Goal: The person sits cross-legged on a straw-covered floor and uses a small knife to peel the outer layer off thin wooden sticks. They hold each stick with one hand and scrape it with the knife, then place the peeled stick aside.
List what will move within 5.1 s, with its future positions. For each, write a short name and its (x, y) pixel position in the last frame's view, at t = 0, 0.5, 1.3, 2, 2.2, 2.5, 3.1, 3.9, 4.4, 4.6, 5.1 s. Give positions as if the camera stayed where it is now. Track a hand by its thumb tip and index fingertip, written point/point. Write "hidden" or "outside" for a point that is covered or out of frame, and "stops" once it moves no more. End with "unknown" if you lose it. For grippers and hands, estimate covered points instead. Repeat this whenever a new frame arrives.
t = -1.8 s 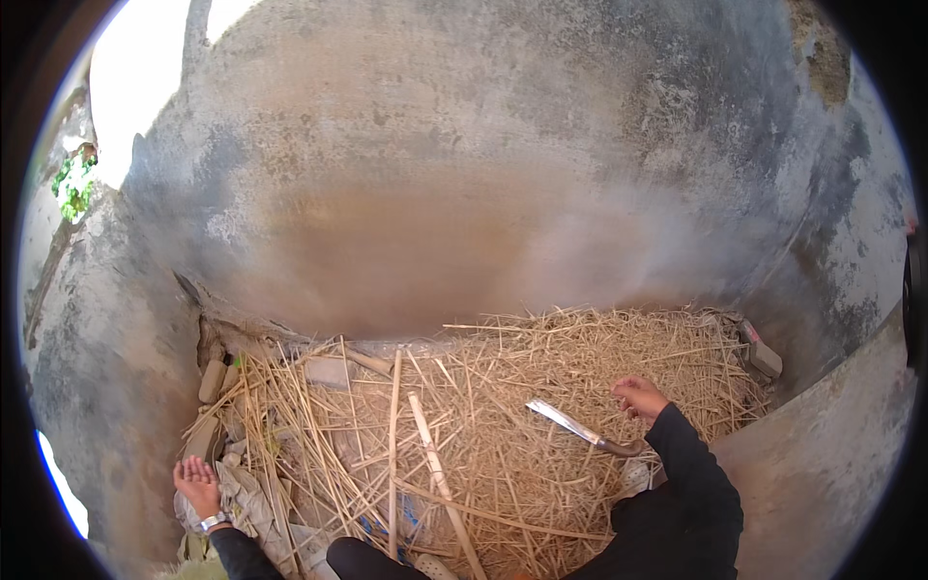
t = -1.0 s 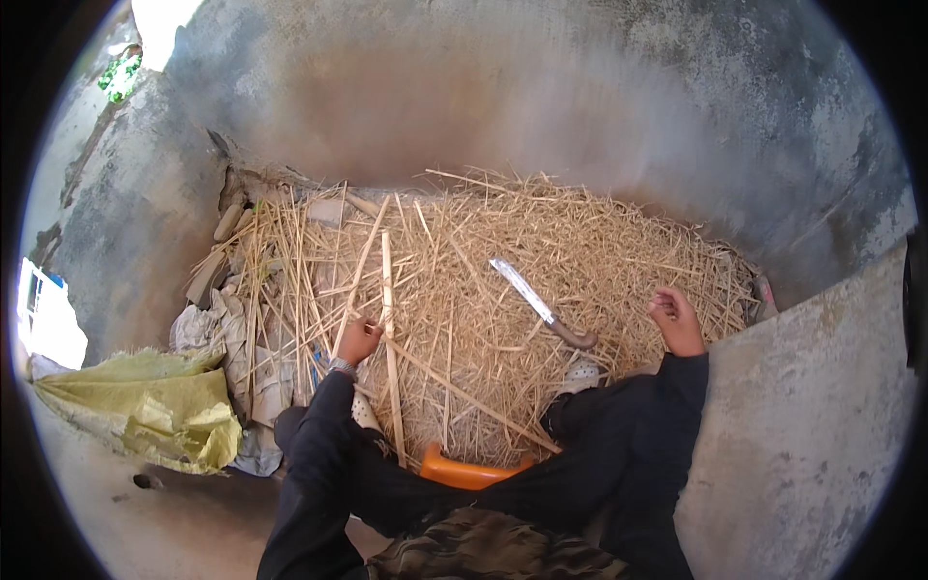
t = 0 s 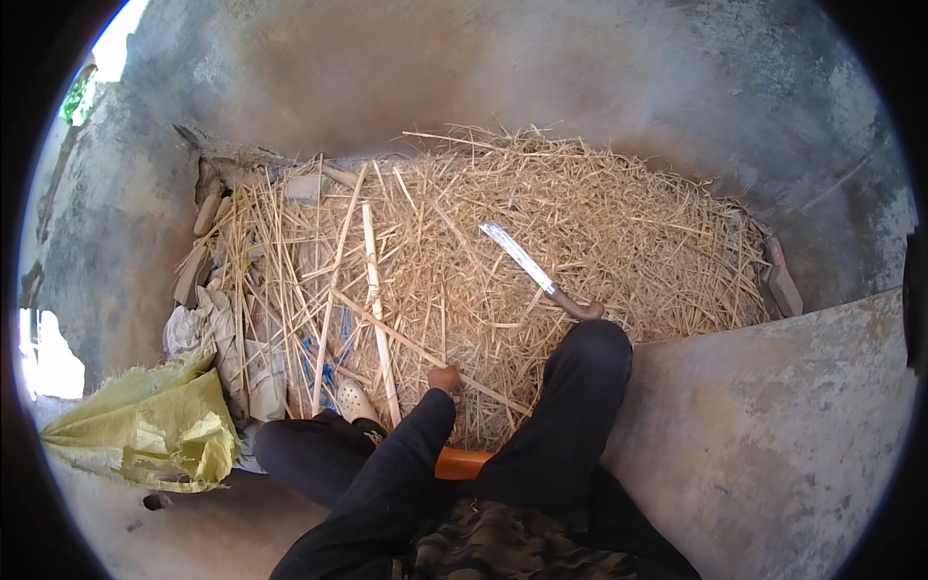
long thin wooden stick: (429, 357) (328, 351) (243, 301) (330, 204) (324, 246) (338, 509) outside (481, 318) (446, 209) (436, 204) (407, 217)
blue utility knife: hidden hidden (572, 469) (587, 450) (631, 433) (718, 433) (759, 446) (601, 154) (533, 172) (508, 183) (492, 197)
left hand: (455, 362)/(456, 374) (327, 336)/(335, 342) (226, 276)/(229, 271) (331, 190)/(339, 158) (349, 208)/(367, 164) (357, 331)/(378, 259) (416, 410)/(418, 337) (503, 250)/(508, 211) (495, 209)/(500, 227) (490, 225)/(499, 231) (466, 248)/(474, 231)

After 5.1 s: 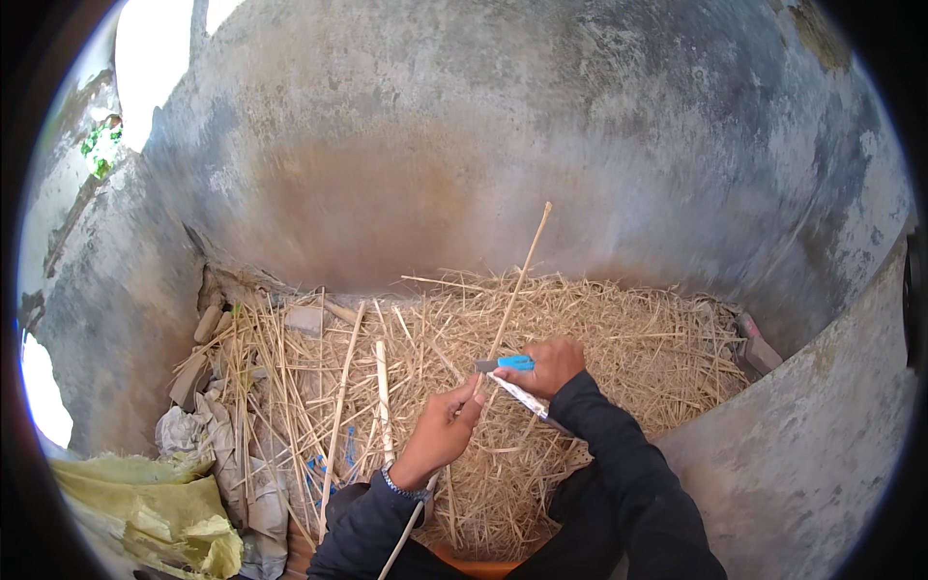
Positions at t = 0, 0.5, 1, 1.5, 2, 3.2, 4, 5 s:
long thin wooden stick: (477, 389) (482, 401) (502, 442) (473, 398) (479, 405) (495, 408) (487, 416) (508, 399)
blue utility knife: (513, 364) (539, 337) (623, 300) (511, 387) (535, 341) (555, 349) (590, 331) (555, 377)
left hand: (482, 397)/(486, 383) (482, 415)/(483, 399) (492, 473)/(499, 459) (470, 416)/(481, 418) (475, 422)/(486, 416) (486, 454)/(493, 441) (482, 437)/(494, 432) (499, 426)/(516, 426)
right hand: (498, 370)/(533, 363) (514, 345)/(548, 343) (604, 290)/(624, 315) (488, 402)/(525, 384) (504, 368)/(541, 370) (530, 360)/(563, 369) (566, 340)/(587, 359) (516, 401)/(551, 402)

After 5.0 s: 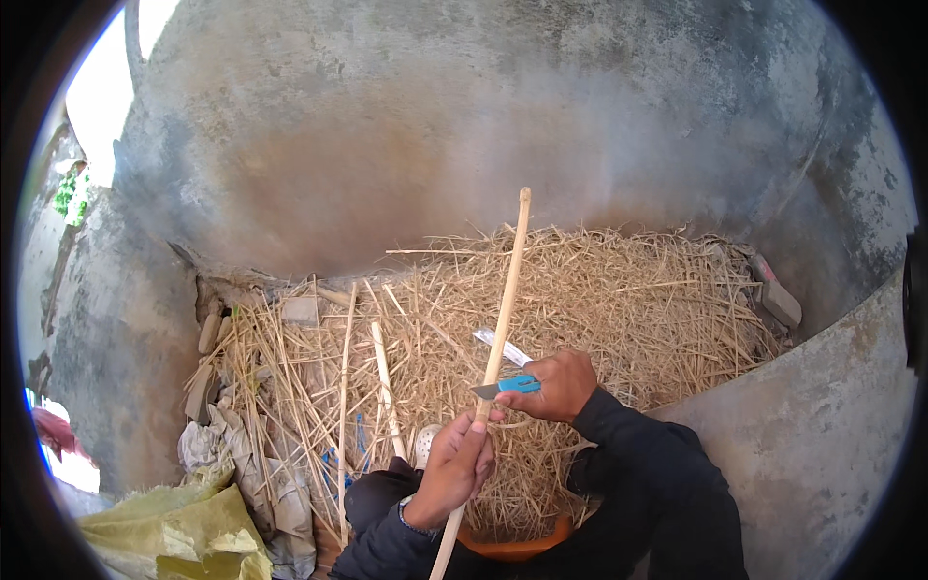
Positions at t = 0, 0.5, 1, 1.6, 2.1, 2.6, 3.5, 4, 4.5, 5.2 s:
long thin wooden stick: (489, 389) (494, 395) (487, 406) (489, 412) (499, 405) (545, 416) (492, 371) (487, 389) (471, 405) (478, 410)
blue utility knife: (516, 386) (535, 340) (528, 358) (544, 319) (567, 301) (639, 264) (525, 360) (535, 302) (504, 364) (533, 320)
left hand: (480, 422)/(502, 417) (487, 434)/(509, 432) (482, 449)/(498, 443) (484, 462)/(499, 454) (491, 472)/(505, 459) (512, 497)/(527, 485) (501, 395)/(490, 396) (496, 400)/(480, 396) (481, 423)/(470, 420) (478, 442)/(466, 442)
right hand: (501, 387)/(545, 380) (519, 350)/(560, 352) (510, 368)/(547, 371) (519, 330)/(556, 344) (544, 301)/(579, 323) (619, 249)/(638, 285) (504, 376)/(550, 361) (508, 327)/(546, 322) (490, 364)/(525, 354) (511, 328)/(549, 331)

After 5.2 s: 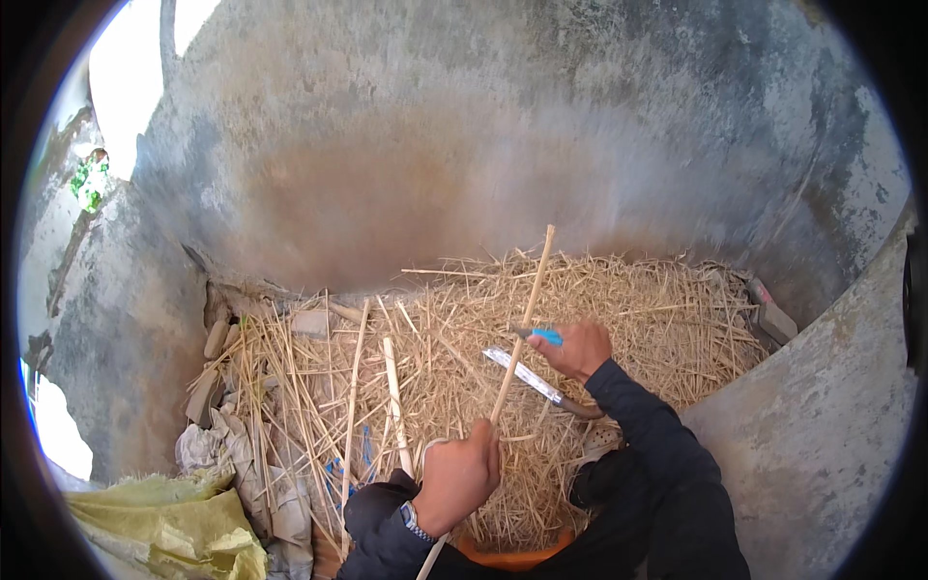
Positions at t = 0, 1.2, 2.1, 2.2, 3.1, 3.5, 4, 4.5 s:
long thin wooden stick: (496, 413) (491, 401) (509, 405) (508, 402) (496, 387) (511, 397) (500, 400) (499, 411)
blue utility knife: (545, 336) (531, 352) (565, 316) (545, 349) (547, 355) (551, 344) (526, 384) (532, 371)
left hand: (495, 443)/(483, 442) (496, 427)/(493, 424) (503, 447)/(493, 450) (502, 448)/(492, 450) (495, 438)/(492, 409) (504, 451)/(501, 417) (488, 451)/(485, 417) (489, 464)/(482, 434)
right hand: (526, 342)/(559, 348) (511, 364)/(544, 363) (544, 326)/(575, 338) (531, 349)/(564, 355) (530, 366)/(564, 362) (531, 356)/(566, 359) (512, 387)/(548, 376) (519, 370)/(556, 364)

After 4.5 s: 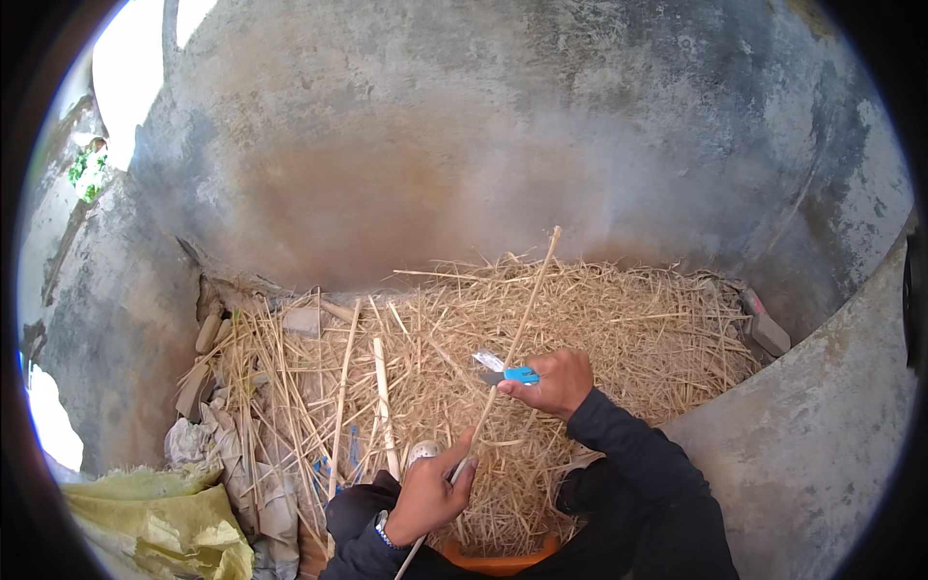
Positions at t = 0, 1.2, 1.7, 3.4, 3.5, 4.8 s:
long thin wooden stick: (484, 415) (467, 434) (480, 392) (473, 413) (474, 414) (506, 434)
blue utility knife: (519, 376) (644, 275) (530, 338) (512, 369) (520, 354) (612, 283)
left hand: (474, 468)/(468, 437) (454, 504)/(457, 481) (484, 403)/(488, 378) (474, 438)/(472, 412) (474, 438)/(471, 412) (493, 476)/(495, 444)
right hand: (506, 374)/(544, 369) (633, 264)/(637, 303) (506, 352)/(539, 353) (495, 378)/(535, 376) (500, 363)/(539, 367) (596, 279)/(623, 295)

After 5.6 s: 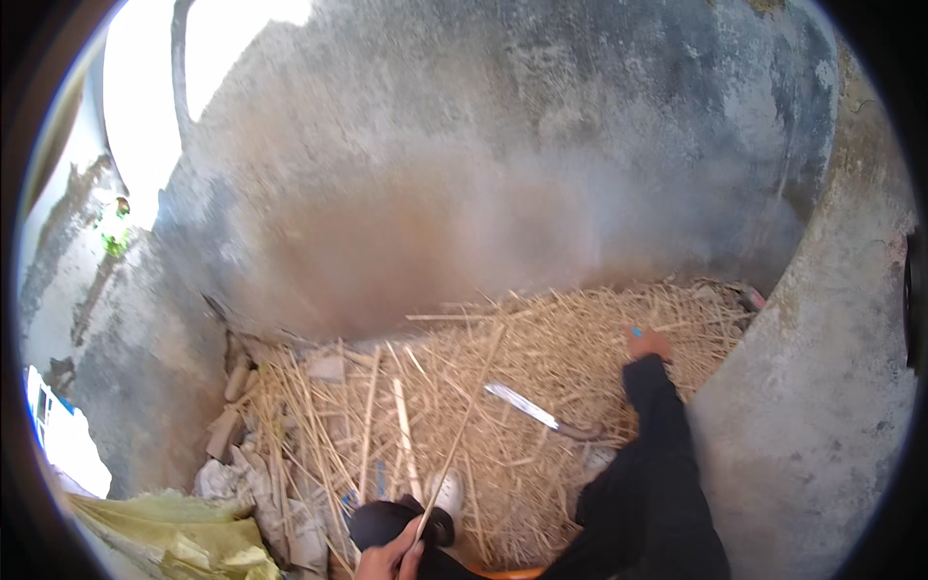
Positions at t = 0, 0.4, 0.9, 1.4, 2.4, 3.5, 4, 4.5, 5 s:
long thin wooden stick: (439, 483) (416, 405) (478, 403) (475, 405) (480, 414) (476, 416) (491, 428) (497, 447) (505, 437)
blue utility knife: (637, 333) (545, 332) (518, 355) (500, 379) (569, 324) (511, 362) (552, 325) (575, 311) (592, 298)
left hand: (424, 545)/(416, 511) (417, 416)/(428, 401) (481, 414)/(484, 392) (474, 432)/(474, 410) (475, 451)/(478, 430) (477, 459)/(468, 433) (481, 473)/(479, 449) (482, 492)/(480, 469) (494, 477)/(496, 456)
right hand: (605, 304)/(620, 334) (521, 326)/(544, 348) (496, 369)/(528, 368) (482, 389)/(514, 384) (547, 323)/(574, 340) (495, 372)/(527, 370) (533, 329)/(564, 338) (557, 310)/(582, 327) (575, 297)/(608, 309)

